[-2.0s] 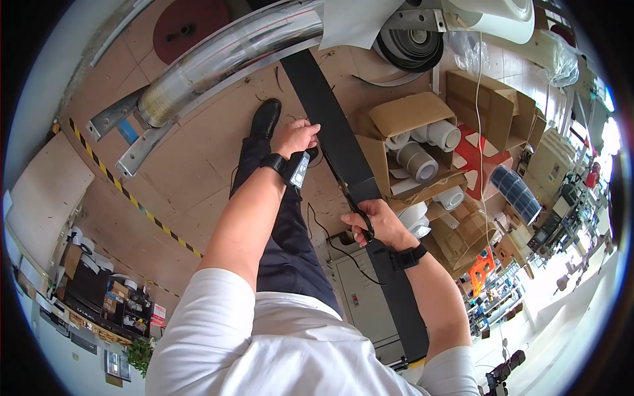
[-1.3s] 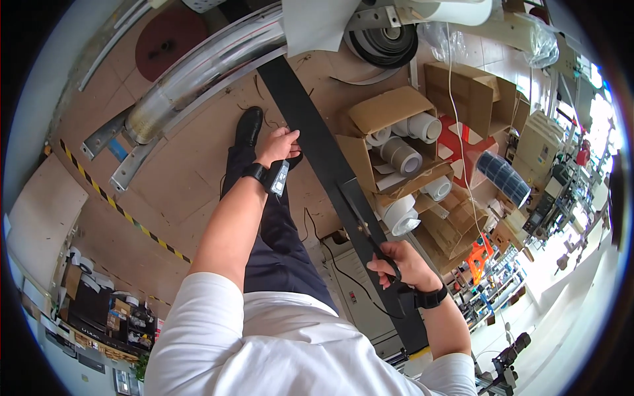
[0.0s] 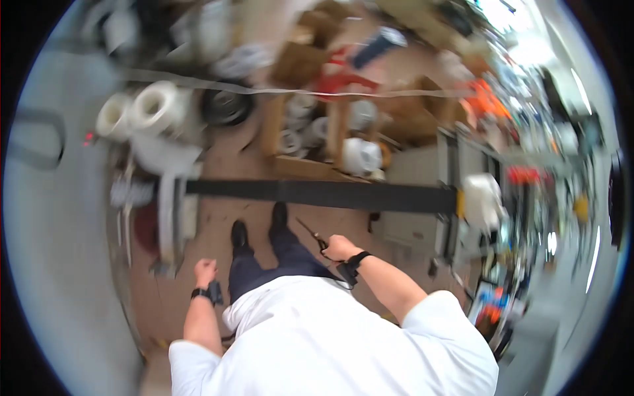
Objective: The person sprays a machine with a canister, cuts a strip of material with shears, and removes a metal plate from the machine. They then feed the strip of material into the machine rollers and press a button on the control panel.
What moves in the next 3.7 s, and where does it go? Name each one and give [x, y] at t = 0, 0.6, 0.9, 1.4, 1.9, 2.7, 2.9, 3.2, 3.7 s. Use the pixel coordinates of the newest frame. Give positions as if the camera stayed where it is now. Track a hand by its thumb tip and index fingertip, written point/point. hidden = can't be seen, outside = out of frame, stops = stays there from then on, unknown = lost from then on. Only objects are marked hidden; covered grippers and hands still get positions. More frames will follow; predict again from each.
large black shears: [316, 236] [358, 334] [393, 360] [465, 339] [469, 320] [474, 317] stops
left hand: [214, 260]/[213, 263] [244, 209]/[239, 210] [290, 235]/[284, 236] [323, 257]/[318, 256] [318, 239]/[314, 239] [371, 281]/[367, 275] [390, 294]/[384, 289] [376, 278]/[373, 273] [373, 279]/[372, 275]
right hand: [322, 251]/[331, 254] [351, 328]/[348, 333] [393, 353]/[388, 354] [463, 336]/[457, 339] [463, 322]/[461, 329] [455, 350]/[455, 350] [429, 352]/[427, 351] [379, 355]/[375, 355] [377, 376]/[374, 376]

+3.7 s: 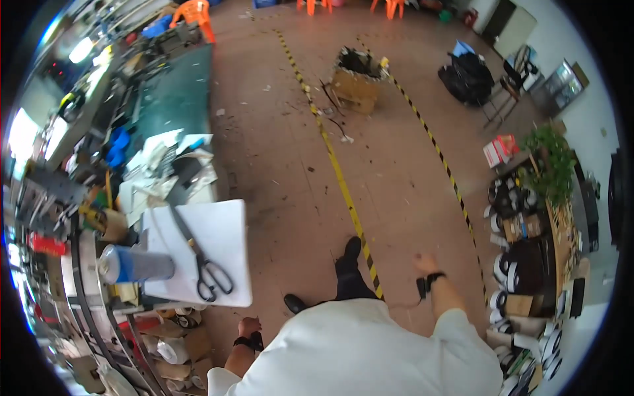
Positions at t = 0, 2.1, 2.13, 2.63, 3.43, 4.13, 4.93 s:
left hand: [259, 326]/[256, 326] [296, 141]/[297, 148] [295, 138]/[296, 145] [342, 125]/[345, 131] [323, 212]/[329, 212] [329, 333]/[332, 327] [331, 377]/[335, 375]
right hand: [414, 259]/[417, 256] [379, 108]/[381, 113] [373, 107]/[375, 112] [338, 116]/[339, 120] [304, 168]/[310, 172] [192, 256]/[194, 293] [128, 261]/[102, 231]

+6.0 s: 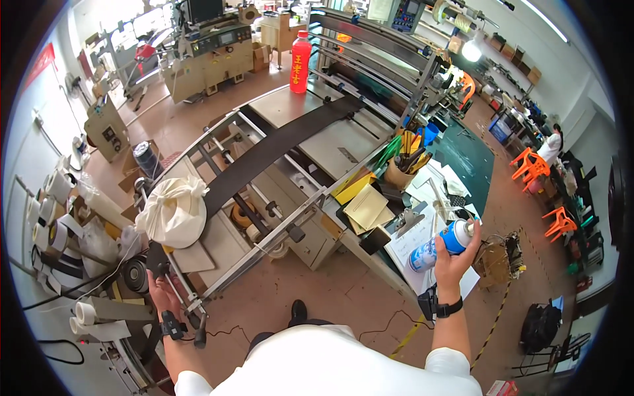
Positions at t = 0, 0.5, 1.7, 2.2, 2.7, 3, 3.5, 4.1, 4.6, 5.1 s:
blue and white spray can: [441, 246] [440, 245] [440, 245] [383, 258] [361, 149] [363, 136] [353, 150] [312, 197] [313, 204] [332, 263]
left hand: [148, 270]/[165, 272] [159, 258]/[171, 269] [158, 259]/[172, 266] [159, 261]/[173, 268] [163, 259]/[177, 266] [163, 259]/[178, 266] [163, 258]/[178, 265] [160, 258]/[177, 272] stops
right hand: [439, 240]/[476, 222] [438, 236]/[477, 226] [440, 233]/[477, 226] [386, 227]/[425, 177] [350, 126]/[373, 102] [353, 115]/[370, 91] [337, 130]/[348, 103] [294, 179]/[294, 143] [292, 181]/[299, 146] [317, 251]/[343, 205]

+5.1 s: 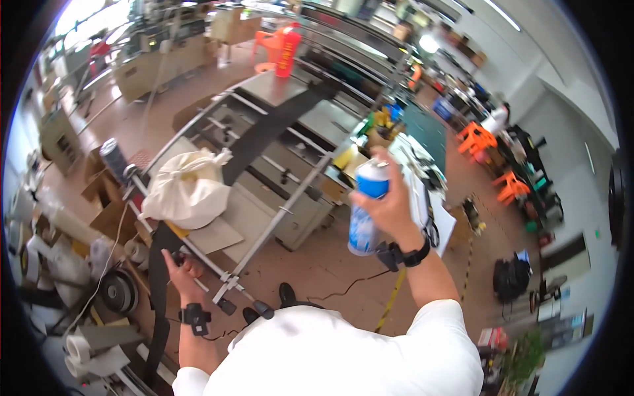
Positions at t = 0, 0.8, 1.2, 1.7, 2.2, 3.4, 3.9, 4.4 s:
blue and white spray can: [368, 206] [431, 195] stops
left hand: [163, 251]/[182, 261] [164, 248]/[182, 256] [165, 249]/[184, 256] [168, 258]/[190, 258] [221, 351]/[227, 358] outside [235, 375]/[237, 380] [284, 335]/[281, 339]
right hand: [356, 197]/[375, 156] [412, 215]/[441, 212] [320, 299]/[322, 292] [334, 303]/[335, 294] [355, 325]/[355, 319] [359, 346]/[362, 344] [375, 355]/[376, 355] [405, 344]/[404, 347]

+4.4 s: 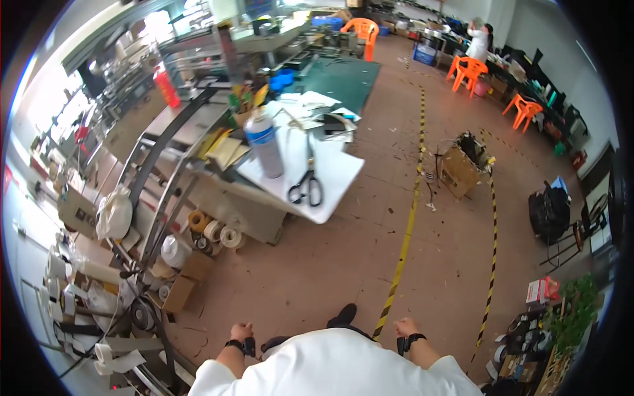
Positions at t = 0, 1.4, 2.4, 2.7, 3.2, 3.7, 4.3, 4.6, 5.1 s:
left hand: [249, 324]/[250, 329] [360, 206]/[354, 211] [373, 125]/[370, 131] [370, 125]/[371, 130] [379, 142]/[378, 147] [389, 120]/[390, 124] [405, 122]/[405, 127] [403, 113]/[405, 119] [414, 131]/[417, 135]
right hand: [393, 326]/[395, 329] [467, 206]/[468, 209] [449, 134]/[452, 137] [429, 111]/[430, 113] [389, 100]/[391, 102] [382, 98]/[382, 100] [373, 98]/[373, 99] stops

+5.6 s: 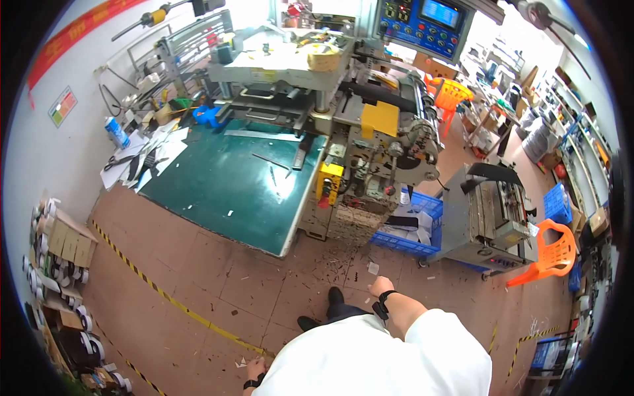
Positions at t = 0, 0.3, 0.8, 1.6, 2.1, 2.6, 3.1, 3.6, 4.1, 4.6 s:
left hand: [261, 356]/[263, 362] [260, 366]/[264, 372] [222, 343]/[225, 348] [153, 184]/[153, 179] [166, 175]/[164, 168] [164, 172]/[159, 163] [163, 177]/[157, 165] [161, 177]/[156, 166] [163, 179]/[156, 167] [168, 178]/[159, 164]
right hand: [368, 286]/[376, 286] [350, 283]/[357, 281] [324, 269]/[329, 264] [311, 286]/[321, 280] [297, 321]/[305, 326] [320, 242]/[325, 241] [308, 203]/[312, 202] [310, 202]/[325, 201] [305, 207]/[313, 198] [351, 207]/[354, 212]

